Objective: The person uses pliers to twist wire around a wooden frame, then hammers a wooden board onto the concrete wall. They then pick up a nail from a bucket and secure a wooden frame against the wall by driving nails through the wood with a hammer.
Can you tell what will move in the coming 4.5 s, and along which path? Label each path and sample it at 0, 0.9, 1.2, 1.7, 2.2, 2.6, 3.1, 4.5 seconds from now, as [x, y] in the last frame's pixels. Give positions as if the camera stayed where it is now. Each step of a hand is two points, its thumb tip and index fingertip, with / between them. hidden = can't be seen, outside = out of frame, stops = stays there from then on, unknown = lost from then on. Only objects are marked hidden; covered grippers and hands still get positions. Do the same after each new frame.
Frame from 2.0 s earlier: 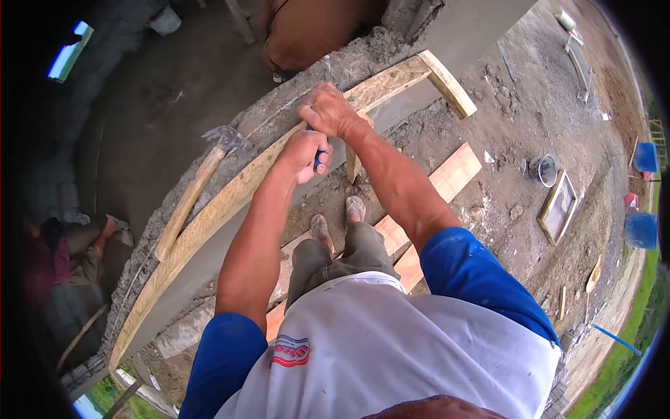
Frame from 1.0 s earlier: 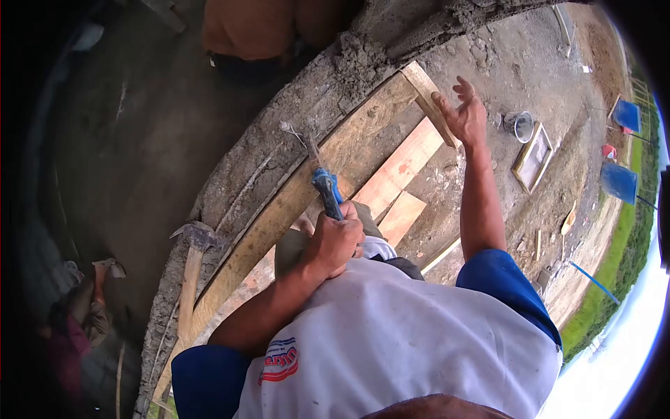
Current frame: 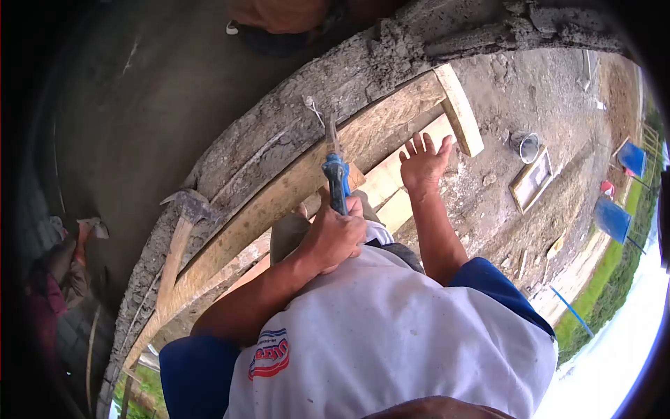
blue-handled pliers: [335, 170] [317, 176] [260, 174] [209, 124] [221, 113] [222, 116] [219, 104] [345, 142]
thin metal tie wire: [317, 114] [321, 118] [321, 122] [317, 114] [317, 110] [320, 114] [316, 104] [334, 82]
left hand: [364, 218]/[349, 225] [329, 233]/[314, 233] [249, 222]/[239, 226] [176, 149]/[189, 144] [179, 145]/[181, 142] [186, 164]/[179, 157] [175, 139]/[170, 137] [355, 228]/[372, 218]
right hand: [449, 137]/[424, 133] [442, 92]/[425, 77] [423, 102]/[437, 103] [218, 160]/[220, 122] [223, 129]/[231, 103] [222, 133]/[235, 108] [219, 126]/[236, 101] [343, 86]/[343, 76]

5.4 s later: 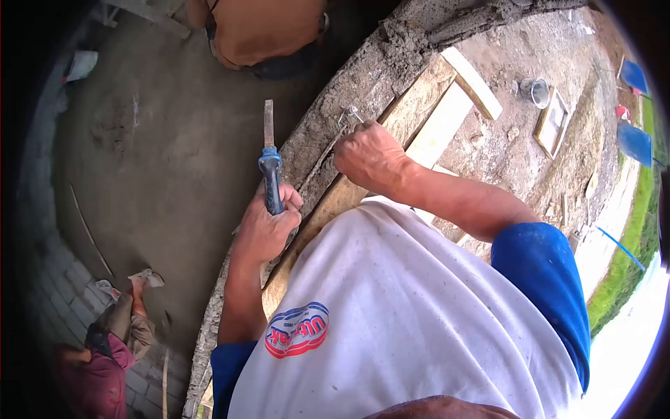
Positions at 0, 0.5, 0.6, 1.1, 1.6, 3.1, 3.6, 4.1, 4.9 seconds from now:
blue-handled pliers: [270, 163] [320, 69] [325, 68] [363, 83] [364, 80] [355, 82] [347, 86] [365, 141] [373, 129]
thin metal tie wire: [354, 115] [351, 112] [351, 112] [358, 119] [357, 119] [367, 126] [364, 124] [380, 128] [378, 129]
left hand: [292, 216]/[295, 204] [324, 110]/[315, 101] [327, 113]/[320, 97] [347, 121]/[349, 104] [350, 119]/[351, 102] [355, 117]/[346, 101] [335, 123]/[335, 105] [360, 171]/[378, 165] [389, 186]/[390, 149]
right hand: [352, 161]/[355, 157] [337, 137]/[357, 140] [343, 134]/[354, 138] [365, 134]/[379, 126] [361, 133]/[370, 129] [359, 103]/[369, 103] [374, 105]/[372, 90] [370, 142]/[364, 162] [356, 136]/[351, 148]

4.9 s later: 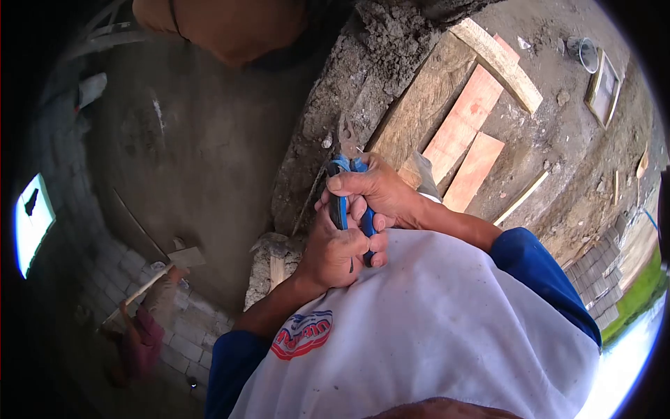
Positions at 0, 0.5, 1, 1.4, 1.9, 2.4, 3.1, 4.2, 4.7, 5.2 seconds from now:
blue-handled pliers: [349, 170] [319, 223] [289, 217] [252, 261] [259, 279] [259, 325] [360, 315] [455, 298] [461, 298] [429, 349]
thin metal tie wire: [359, 165] [356, 168] [349, 155] [348, 136] [334, 123] [351, 152] [351, 152] hidden hidden hidden
left hand: [362, 247]/[368, 197] [329, 265]/[321, 245] [274, 252]/[288, 243] [270, 285]/[286, 261] [285, 289]/[293, 268] [293, 295]/[287, 291] [383, 311]/[381, 310] [468, 296]/[470, 294] [470, 295]/[474, 291] [457, 354]/[442, 350]
right hand: [328, 182]/[329, 190] [308, 203]/[316, 215] [281, 212]/[305, 214] [328, 161]/[341, 131] [319, 136]/[335, 119] [461, 101]/[464, 74] [382, 182]/[367, 178] [396, 146]/[381, 141] [390, 291]/[385, 293] [421, 341]/[425, 337]

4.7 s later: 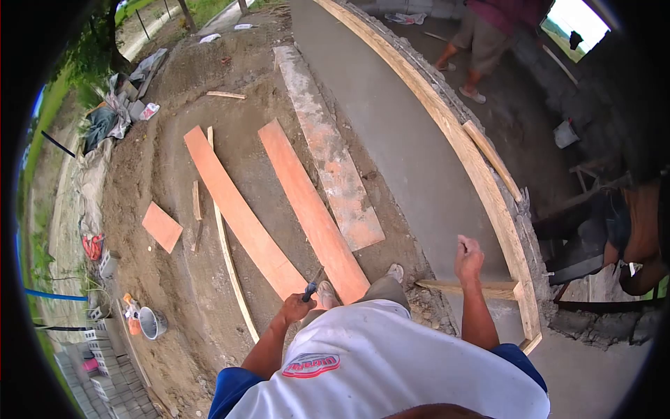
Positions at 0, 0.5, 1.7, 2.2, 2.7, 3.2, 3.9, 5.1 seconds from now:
blue-handled pliers: [311, 288] [378, 242] [522, 245] [517, 255] [510, 270] hidden hidden hidden
claw hammer with wooden handle: [495, 164] [495, 164] [488, 169] [318, 222] [255, 342] [226, 319] [271, 317] [171, 330]
left hand: [315, 302]/[309, 306] [365, 286]/[360, 260] [500, 171]/[494, 153] [342, 212]/[332, 216] [260, 340]/[255, 343] [228, 316]/[231, 326] [267, 316]/[273, 324] [157, 325]/[163, 330]
right hand: [462, 244]/[460, 237] [365, 230]/[363, 237] [515, 253]/[527, 243] [509, 232]/[524, 214] [388, 227]/[397, 212] [320, 196]/[325, 197] [259, 150]/[263, 151] [180, 212]/[178, 210]

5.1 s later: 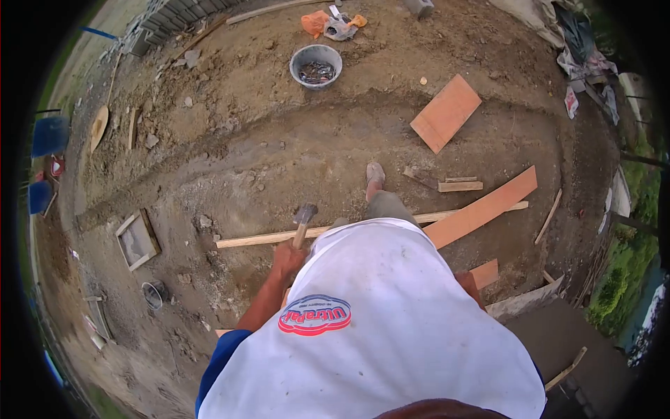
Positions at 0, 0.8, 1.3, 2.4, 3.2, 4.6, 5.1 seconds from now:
claw hammer with wooden handle: [298, 236] [267, 218] [254, 151] [331, 127] [326, 137] [318, 318] [313, 324]
left hand: [307, 248]/[299, 248] [278, 210]/[278, 216] [262, 142]/[262, 148] [336, 123]/[330, 128] [331, 129]/[324, 134] [312, 311]/[332, 315] [305, 326]/[323, 324]
right hand: [451, 280]/[454, 277] [350, 65]/[353, 66] [333, 53]/[333, 55] [313, 75]/[309, 74] [318, 81]/[322, 80] [179, 215]/[183, 214] [196, 303]/[199, 300]

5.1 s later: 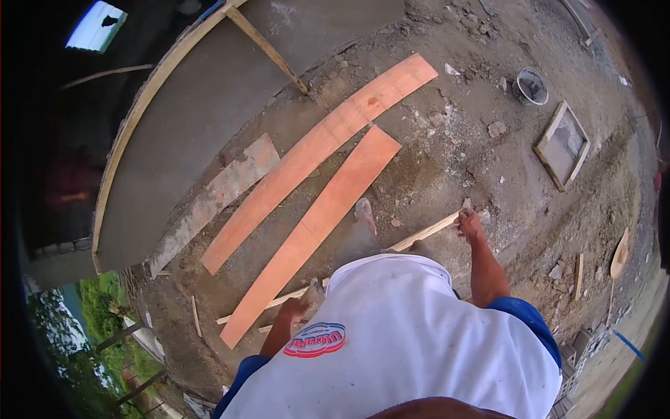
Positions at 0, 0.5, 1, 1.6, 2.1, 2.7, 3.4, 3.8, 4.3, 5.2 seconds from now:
claw hammer with wooden handle: [305, 304] [306, 349] [364, 393] [370, 396] [357, 380] [293, 329] [279, 324] [227, 340] [200, 323] [132, 260]
long narrow wooden board: [351, 270] [351, 270] [351, 270] [320, 284] [311, 289] [288, 325] [269, 309] [227, 323] [208, 303] [162, 149]
left hand: [309, 302]/[297, 305] [308, 338]/[305, 338] [362, 382]/[368, 389] [370, 386]/[372, 391] [356, 369]/[360, 374] [273, 327]/[283, 322] [251, 324]/[256, 311] [207, 343]/[211, 332] [179, 322]/[184, 313] [114, 268]/[124, 258]
right hand: [460, 213]/[458, 213] [429, 181]/[425, 181] [432, 246]/[433, 241] [355, 277]/[349, 267] [344, 286]/[340, 277] [364, 372]/[358, 353] [343, 264]/[320, 236] [264, 300]/[261, 287] [220, 293]/[220, 283] [137, 164]/[138, 162]

